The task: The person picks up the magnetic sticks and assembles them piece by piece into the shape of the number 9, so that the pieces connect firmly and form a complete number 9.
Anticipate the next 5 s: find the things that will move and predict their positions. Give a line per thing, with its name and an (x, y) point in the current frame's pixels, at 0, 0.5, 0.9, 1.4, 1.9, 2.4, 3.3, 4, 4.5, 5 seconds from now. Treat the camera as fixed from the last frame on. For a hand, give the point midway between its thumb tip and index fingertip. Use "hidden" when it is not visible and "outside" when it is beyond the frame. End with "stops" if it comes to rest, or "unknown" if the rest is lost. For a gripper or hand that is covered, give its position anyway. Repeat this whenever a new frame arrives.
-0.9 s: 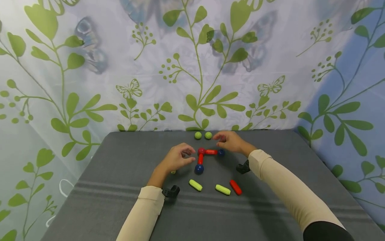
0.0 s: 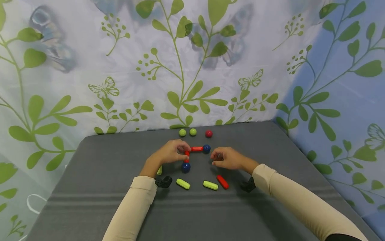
red magnetic stick: (223, 181) (221, 180) (221, 179) (221, 178) (223, 178) (223, 179) (223, 179) (222, 177) (220, 176) (207, 163)
left hand: (192, 157) (191, 169) stops
right hand: (215, 163) (224, 184) (225, 183) (225, 181) (229, 182) (229, 183) (228, 182) (227, 182) (226, 180) (213, 167)

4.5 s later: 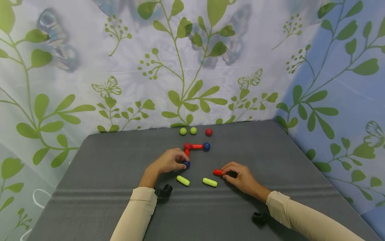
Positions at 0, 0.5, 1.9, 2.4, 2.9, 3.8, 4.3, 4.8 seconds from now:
red magnetic stick: (220, 173) (207, 160) (196, 161) stops
right hand: (225, 177) (212, 164) (201, 163) (200, 164) (201, 165) (205, 144) (205, 146) (212, 136)

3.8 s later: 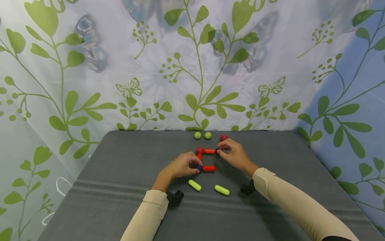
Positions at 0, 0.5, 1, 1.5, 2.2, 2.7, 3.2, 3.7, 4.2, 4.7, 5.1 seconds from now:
left hand: (203, 170) (201, 169) (207, 169) (215, 170) (218, 171) (217, 163) (216, 160) (219, 163) (220, 156) (221, 151) (224, 152)
right hand: (220, 150) (220, 152) (228, 142) (226, 139) (226, 138) (226, 138) (229, 139) (229, 147) (225, 185) (225, 192) (225, 193)

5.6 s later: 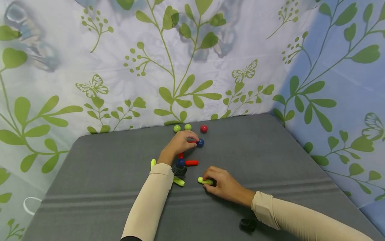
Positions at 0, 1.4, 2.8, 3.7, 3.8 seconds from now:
yellow-green magnetic stick: (205, 181) (209, 148) (205, 151) stops
right hand: (206, 186) (210, 150) (207, 153) stops

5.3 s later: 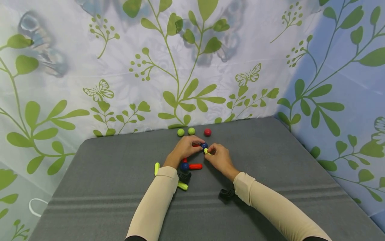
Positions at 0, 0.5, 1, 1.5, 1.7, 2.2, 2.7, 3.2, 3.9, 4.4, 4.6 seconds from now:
left hand: (206, 146) (206, 146) (206, 146) (203, 145) (198, 147) (200, 163) (198, 169) stops
right hand: (210, 154) (208, 155) (207, 155) (209, 143) (210, 133) stops

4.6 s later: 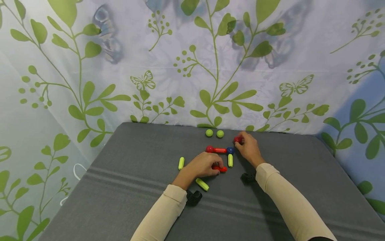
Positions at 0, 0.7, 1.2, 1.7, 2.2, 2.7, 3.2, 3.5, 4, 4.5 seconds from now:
red magnetic ball: (238, 140) (239, 154) (237, 165) (238, 168) (235, 169) (234, 169) (231, 170) stops
right hand: (240, 141) (242, 156) (240, 167) (240, 168) (237, 170) (237, 169) (238, 159) (235, 157) (231, 160) (231, 162)

